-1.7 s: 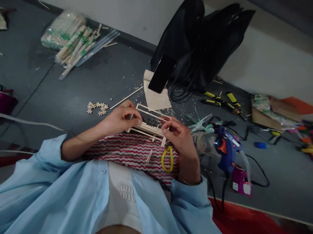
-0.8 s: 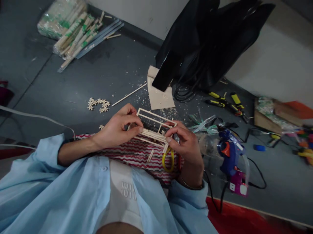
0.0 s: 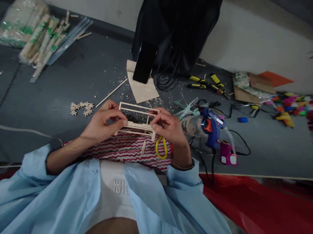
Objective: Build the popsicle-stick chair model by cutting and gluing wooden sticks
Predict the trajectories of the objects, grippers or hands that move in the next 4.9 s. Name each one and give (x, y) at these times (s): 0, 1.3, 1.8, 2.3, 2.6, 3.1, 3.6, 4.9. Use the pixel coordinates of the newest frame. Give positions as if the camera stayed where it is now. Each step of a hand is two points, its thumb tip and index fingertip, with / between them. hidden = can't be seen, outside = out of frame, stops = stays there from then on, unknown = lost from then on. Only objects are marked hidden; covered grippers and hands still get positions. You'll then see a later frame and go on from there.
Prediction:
pair of short wooden sticks: (139, 125) (139, 124) (139, 123) (138, 123) (138, 122) (137, 114) (142, 130) (132, 138)
left hand: (127, 120)/(126, 122) (127, 119)/(126, 120) (127, 118)/(126, 120) (127, 118)/(126, 119) (127, 118)/(126, 119) (124, 111)/(126, 110) (141, 138)/(139, 133) (136, 145)/(133, 143)
right hand: (152, 125)/(152, 127) (152, 125)/(153, 126) (151, 125)/(152, 126) (152, 125)/(152, 125) (152, 125)/(152, 125) (155, 116)/(154, 117) (150, 137)/(148, 136) (133, 146)/(133, 144)

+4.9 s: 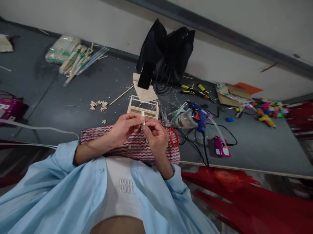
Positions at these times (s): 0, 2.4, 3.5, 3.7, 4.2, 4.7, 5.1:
scissors with yellow and red handles: (168, 127) (168, 127) (170, 127) (179, 126) (156, 132) (152, 129) (151, 128)
pair of short wooden sticks: (143, 118) (137, 116) (139, 110) (140, 108) (146, 112) (140, 113) (140, 113)
left hand: (148, 118)/(144, 121) (140, 119)/(138, 121) (139, 112)/(140, 111) (140, 111)/(140, 111) (146, 113)/(144, 115) (143, 119)/(144, 120) (141, 121)/(144, 120)
right hand: (143, 126)/(143, 126) (130, 177)/(125, 164) (168, 134)/(174, 126) (173, 131)/(179, 123) (150, 132)/(154, 123) (144, 132)/(148, 120) (144, 132)/(148, 119)

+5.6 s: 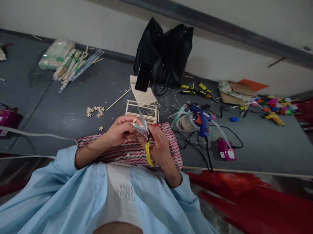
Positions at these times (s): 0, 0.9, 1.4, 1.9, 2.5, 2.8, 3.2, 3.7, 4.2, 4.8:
left hand: (137, 129)/(140, 129) (137, 129)/(139, 131) (137, 127)/(139, 132) (136, 129)/(137, 134) (135, 129)/(134, 134) (137, 129)/(134, 136) (136, 130)/(135, 135) (135, 129)/(132, 135) (137, 125)/(136, 134) (136, 125)/(129, 130)
right hand: (144, 138)/(143, 126) (145, 137)/(143, 127) (144, 138)/(142, 127) (146, 141)/(141, 129) (146, 140)/(141, 129) (145, 141)/(139, 129) (145, 142)/(138, 130) (146, 141)/(140, 130) (150, 137)/(148, 128) (145, 137)/(141, 127)

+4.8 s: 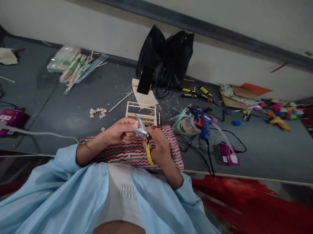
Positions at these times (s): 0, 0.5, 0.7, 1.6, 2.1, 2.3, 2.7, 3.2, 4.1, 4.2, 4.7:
scissors with yellow and red handles: (148, 136) (148, 136) (148, 137) (146, 139) (145, 139) (145, 139) (155, 139) (150, 133) (159, 103) (158, 103) (159, 100)
pair of short wooden sticks: (136, 124) (137, 124) (137, 125) (133, 127) (131, 128) (131, 128) (133, 123) (127, 127) (138, 98) (138, 97) (139, 93)
left hand: (137, 126)/(131, 132) (139, 125)/(133, 132) (138, 126)/(133, 133) (135, 128)/(129, 135) (134, 129)/(128, 136) (133, 129)/(127, 136) (133, 122)/(133, 130) (127, 125)/(130, 131) (139, 92)/(146, 95) (139, 93)/(146, 94) (143, 91)/(147, 95)
right hand: (146, 139)/(143, 128) (148, 139)/(143, 127) (148, 141)/(142, 129) (146, 142)/(140, 131) (147, 143)/(139, 129) (147, 142)/(140, 130) (149, 137)/(148, 130) (139, 135)/(141, 127) (142, 108)/(152, 93) (141, 107)/(151, 92) (142, 105)/(153, 92)

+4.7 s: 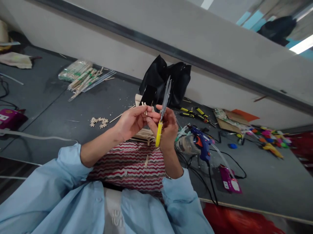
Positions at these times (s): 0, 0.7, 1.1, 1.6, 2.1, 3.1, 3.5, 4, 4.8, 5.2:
scissors with yellow and red handles: (162, 116) (162, 116) (163, 116) (162, 115) (163, 115) (170, 112) (172, 110) (174, 110) (174, 110) (165, 112)
pair of short wooden sticks: (144, 107) (146, 107) (146, 107) (145, 107) (145, 107) (147, 106) (157, 118) (157, 120) (156, 115) (147, 106)
left hand: (147, 107)/(151, 110) (150, 108)/(156, 112) (151, 108)/(157, 112) (150, 108)/(154, 112) (150, 108)/(155, 113) (150, 108)/(153, 113) (160, 120)/(160, 129) (162, 123)/(163, 134) (159, 119)/(158, 123) (151, 107)/(154, 109)
right hand: (146, 119)/(157, 108) (148, 118)/(157, 109) (147, 118)/(156, 111) (147, 117)/(154, 111) (148, 118)/(154, 112) (155, 118)/(160, 109) (160, 115)/(162, 106) (161, 118)/(163, 107) (158, 116)/(165, 107) (149, 119)/(159, 106)

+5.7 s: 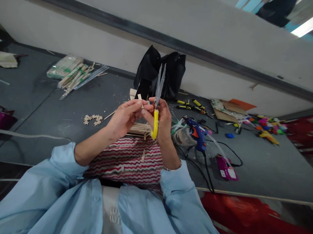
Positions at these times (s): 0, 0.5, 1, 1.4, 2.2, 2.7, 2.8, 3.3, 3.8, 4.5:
scissors with yellow and red handles: (156, 106) (156, 107) (157, 106) (168, 128) (158, 154) (157, 157) (157, 157) (168, 154) (155, 158) (151, 159)
pair of short wooden sticks: (140, 100) (140, 101) (141, 99) (150, 119) (143, 149) (143, 151) (143, 151) (139, 154) (145, 147) (143, 146)
left hand: (144, 101)/(146, 103) (144, 102)/(147, 104) (146, 101)/(147, 104) (152, 125)/(152, 130) (145, 153)/(143, 159) (145, 156)/(143, 163) (145, 156)/(143, 163) (138, 158)/(135, 162) (151, 149)/(148, 148) (140, 148)/(145, 153)
right hand: (141, 110)/(149, 101) (141, 110)/(149, 101) (142, 110)/(149, 100) (157, 133)/(158, 121) (150, 168)/(149, 144) (150, 166)/(148, 150) (151, 165)/(148, 150) (159, 155)/(158, 146) (151, 161)/(148, 153) (148, 162)/(146, 149)

